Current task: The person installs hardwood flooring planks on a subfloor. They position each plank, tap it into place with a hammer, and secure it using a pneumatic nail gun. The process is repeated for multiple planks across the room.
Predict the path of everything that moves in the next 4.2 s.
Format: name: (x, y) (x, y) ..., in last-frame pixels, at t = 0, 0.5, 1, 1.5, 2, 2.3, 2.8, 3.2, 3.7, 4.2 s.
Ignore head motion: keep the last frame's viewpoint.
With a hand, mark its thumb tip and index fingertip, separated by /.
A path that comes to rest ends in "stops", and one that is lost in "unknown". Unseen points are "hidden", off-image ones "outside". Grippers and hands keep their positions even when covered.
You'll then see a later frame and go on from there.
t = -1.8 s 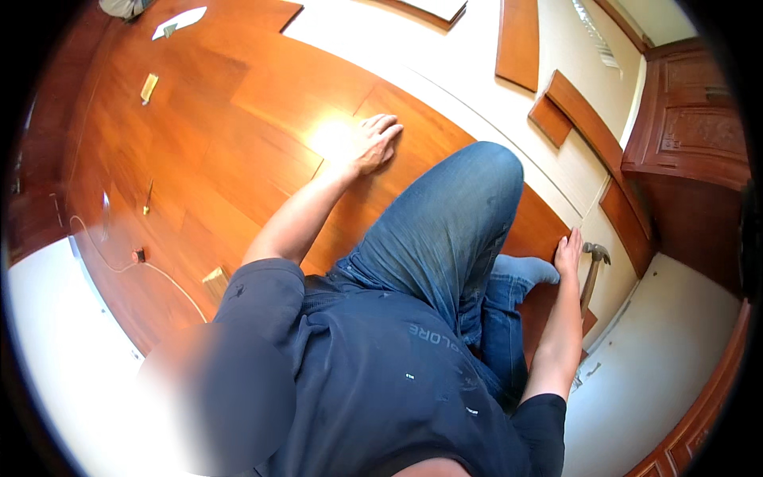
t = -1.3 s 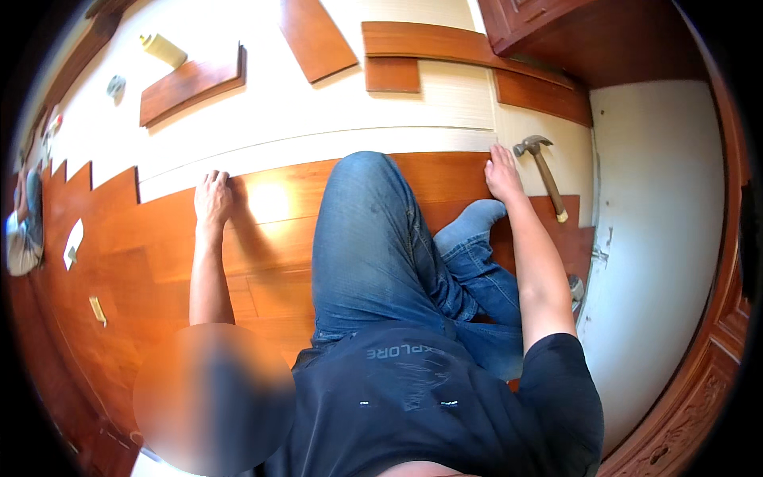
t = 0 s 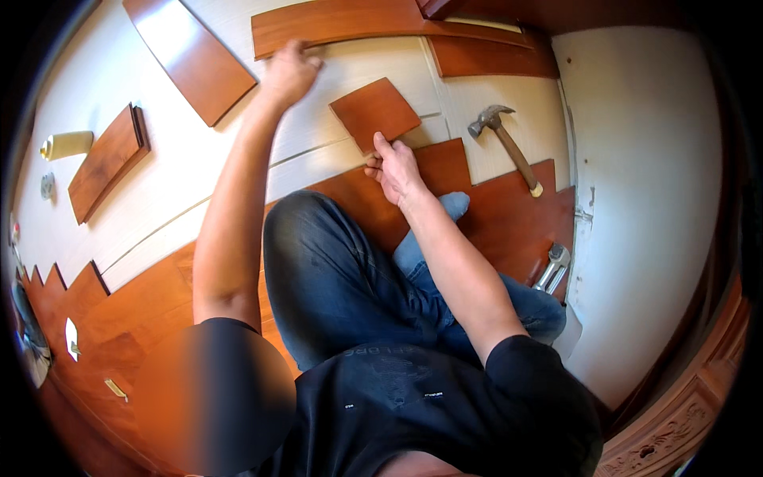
small square wooden block: (376, 114) (370, 111) (396, 96) (405, 115) (403, 118) (413, 119) (412, 118) (412, 115) (378, 96) (367, 113)
claw hammer with wooden handle: (508, 143) (502, 135) (499, 133) (503, 132) (454, 58) (412, 76) (429, 80) (442, 84) (516, 126) (508, 127)
left hand: (315, 59)/(301, 40) (370, 122)/(345, 89) (422, 120)/(392, 73) (388, 112)/(371, 88) (390, 117)/(374, 92) (394, 117)/(379, 90) (391, 114)/(376, 91) (386, 102)/(377, 82) (332, 80)/(319, 64) (225, 256)/(200, 244)
right hand: (375, 135)/(368, 143) (502, 141)/(511, 125) (497, 139)/(502, 126) (501, 134)/(505, 122) (442, 50)/(442, 45) (434, 52)/(431, 46) (432, 55)/(432, 50) (466, 85)/(465, 69) (488, 113)/(493, 96) (491, 188)/(493, 171)

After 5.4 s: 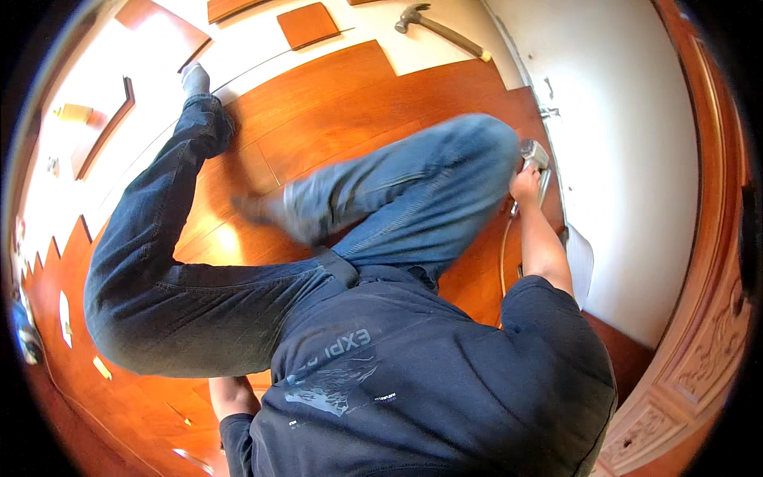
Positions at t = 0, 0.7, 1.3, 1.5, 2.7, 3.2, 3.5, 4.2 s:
silver pneumatic nail gun: (533, 169) (527, 152) (513, 124) (472, 51) outside outside outside outside
left hand: (219, 307)/(200, 295) (251, 108)/(256, 92) (165, 74)/(175, 67) (214, 71)/(224, 66) (295, 90)/(299, 74) (287, 97)/(292, 80) (280, 104)/(285, 87) (245, 112)/(251, 103)
right hand: (522, 170)/(543, 161) (534, 186)/(554, 182) (530, 175)/(547, 169) (514, 122)/(530, 115) (343, 20)/(349, 32) (346, 20)/(345, 30) (345, 19)/(347, 28) (313, 27)/(306, 43)

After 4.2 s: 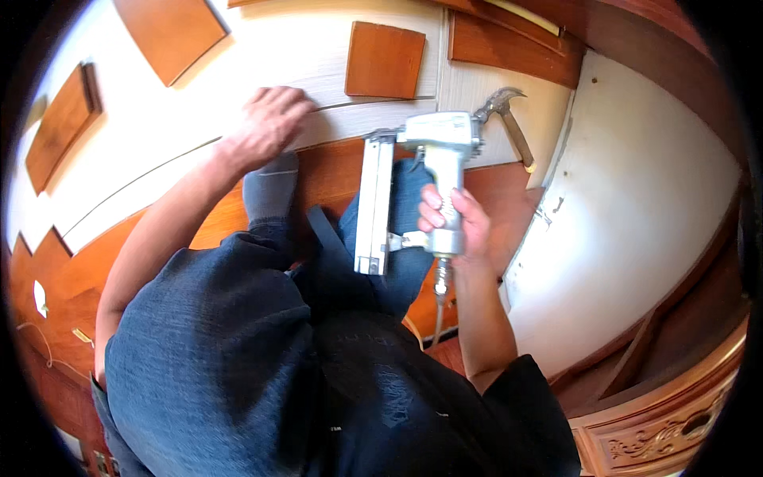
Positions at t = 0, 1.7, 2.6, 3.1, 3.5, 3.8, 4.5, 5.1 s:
silver pneumatic nail gun: (423, 181) (136, 240) (123, 234) (150, 223) (183, 211) (211, 198) (286, 169) (361, 171)
left hand: (293, 127)/(301, 109) (138, 229)/(131, 227) (141, 223)/(136, 223) (141, 224)/(134, 224) (139, 225)/(131, 225) (137, 226)/(130, 227) (203, 214)/(201, 214) (203, 215)/(198, 215)
right hand: (456, 193)/(434, 184) (131, 255)/(141, 226) (121, 255)/(131, 237) (148, 242)/(156, 221) (178, 234)/(189, 209) (204, 218)/(215, 196) (277, 194)/(288, 170) (353, 201)/(358, 170)

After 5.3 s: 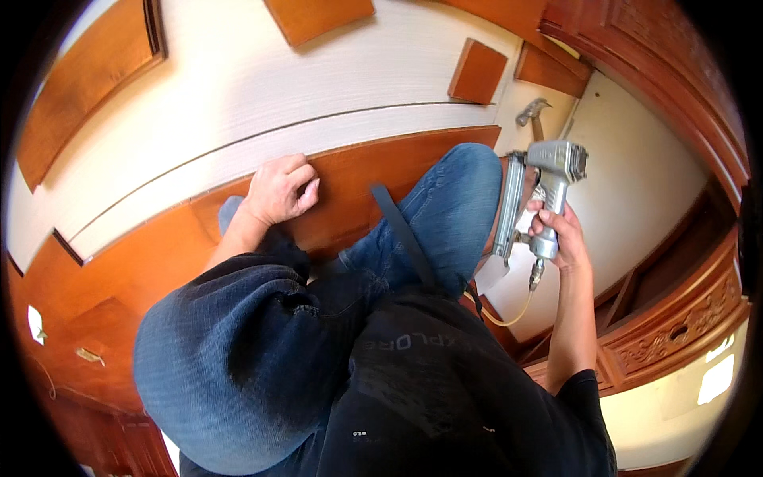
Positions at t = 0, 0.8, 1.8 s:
silver pneumatic nail gun: (540, 191) (559, 213) (483, 134)
left hand: (312, 182)/(307, 182) (234, 158)/(231, 155) (257, 157)/(256, 148)
right hand: (542, 214)/(537, 191) (548, 232)/(550, 212) (489, 150)/(478, 138)

